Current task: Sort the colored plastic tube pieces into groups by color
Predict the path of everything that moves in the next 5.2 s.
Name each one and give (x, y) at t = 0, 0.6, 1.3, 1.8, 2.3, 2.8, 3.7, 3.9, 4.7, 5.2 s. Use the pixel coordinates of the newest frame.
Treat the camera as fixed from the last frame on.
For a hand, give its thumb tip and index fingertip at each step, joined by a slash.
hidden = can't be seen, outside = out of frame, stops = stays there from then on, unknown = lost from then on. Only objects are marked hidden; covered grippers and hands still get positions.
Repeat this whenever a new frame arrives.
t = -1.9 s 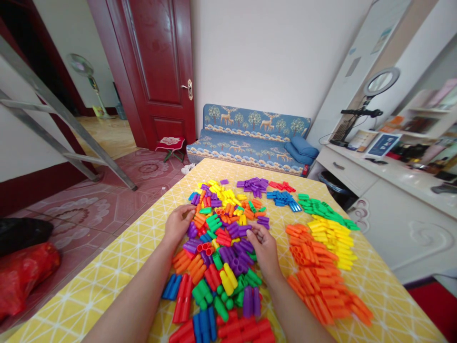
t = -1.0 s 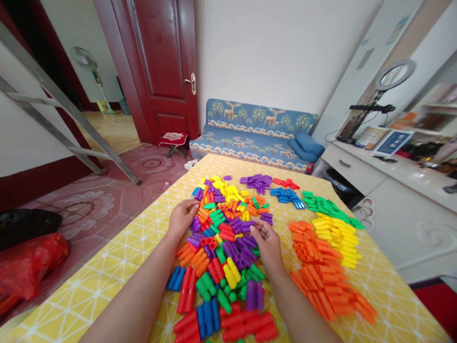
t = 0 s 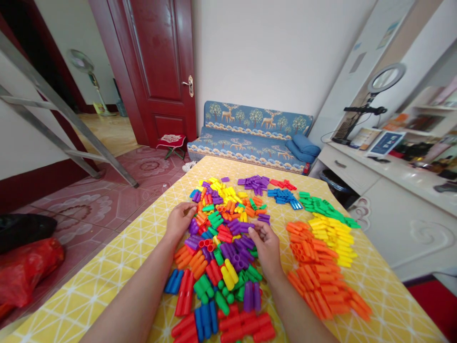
purple tube piece: (247, 228) (272, 207) (255, 188) (249, 189) (249, 189) (249, 189) hidden hidden hidden hidden
purple tube piece: (264, 219) (264, 219) (264, 219) (264, 219) (262, 219) (270, 193) (253, 187) (252, 187) hidden hidden
right hand: (251, 228)/(252, 225) (277, 207)/(278, 202) (257, 188)/(258, 186) (257, 191)/(254, 191) (259, 225)/(259, 219) (270, 195)/(269, 191) (253, 189)/(252, 186) (255, 190)/(253, 184) (240, 207)/(239, 200) (223, 219)/(220, 203)

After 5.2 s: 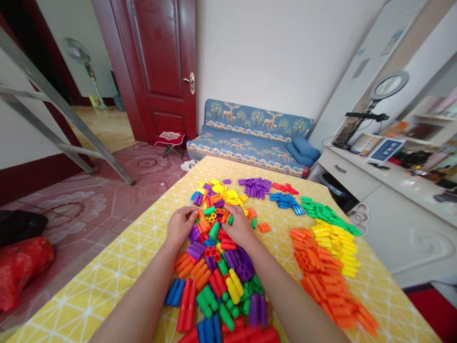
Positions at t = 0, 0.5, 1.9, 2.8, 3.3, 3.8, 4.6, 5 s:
orange tube piece: hidden hidden (217, 222) (230, 223) (298, 231) hidden hidden hidden
left hand: (197, 211)/(199, 211) (197, 210)/(199, 208) (217, 222)/(218, 217) (220, 224)/(220, 220) (220, 224)/(221, 222) (220, 224)/(221, 222) (222, 241)/(230, 226) (223, 240)/(230, 223)
right hand: (226, 224)/(223, 207) (220, 233)/(219, 229) (231, 227)/(229, 216) (235, 224)/(233, 217) (302, 226)/(299, 223) (287, 232)/(284, 229) (222, 241)/(228, 218) (228, 236)/(228, 222)

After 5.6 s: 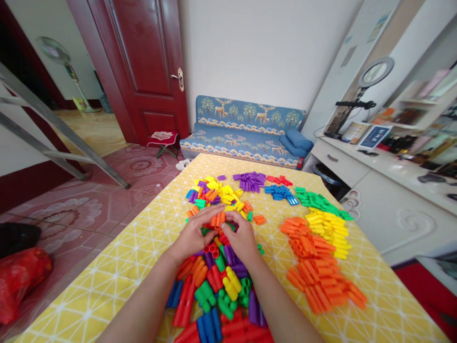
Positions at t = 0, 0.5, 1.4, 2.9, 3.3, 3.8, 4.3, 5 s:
orange tube piece: (218, 220) (223, 217) (272, 211) hidden hidden hidden hidden hidden
orange tube piece: (260, 219) (260, 219) (260, 219) (275, 225) (283, 234) hidden hidden hidden
orange tube piece: (249, 228) (249, 228) (249, 228) (249, 228) (249, 228) (248, 229) (250, 230) (281, 219)
left hand: (216, 231)/(225, 210) (216, 225)/(220, 206) (215, 224)/(223, 222) stops
right hand: (224, 224)/(222, 215) (229, 221)/(228, 210) (273, 214)/(274, 205) (278, 226)/(273, 223) (288, 231)/(284, 231) (256, 232)/(245, 223) (254, 234)/(246, 224) (283, 214)/(283, 216)

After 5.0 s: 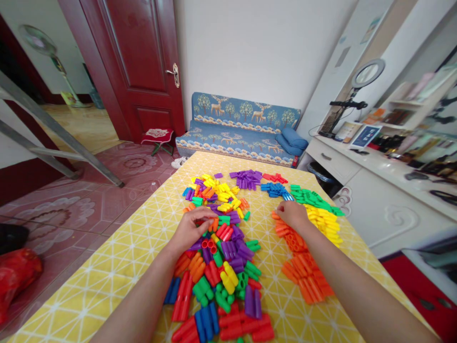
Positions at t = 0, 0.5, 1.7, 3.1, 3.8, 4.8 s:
orange tube piece: (244, 204) (243, 202) (262, 201) hidden hidden hidden
red tube piece: (225, 232) (225, 232) (225, 232) (225, 232) (217, 225) (213, 221)
left hand: (214, 221)/(219, 219) (214, 220)/(218, 218) (213, 221)/(218, 218) (212, 217)/(214, 214) (216, 221)/(218, 215) (210, 215)/(207, 212)
right hand: (278, 211)/(278, 213) (245, 207)/(239, 198) (260, 205)/(259, 199) (220, 235)/(216, 221) (217, 225)/(217, 220) (217, 234)/(216, 216)

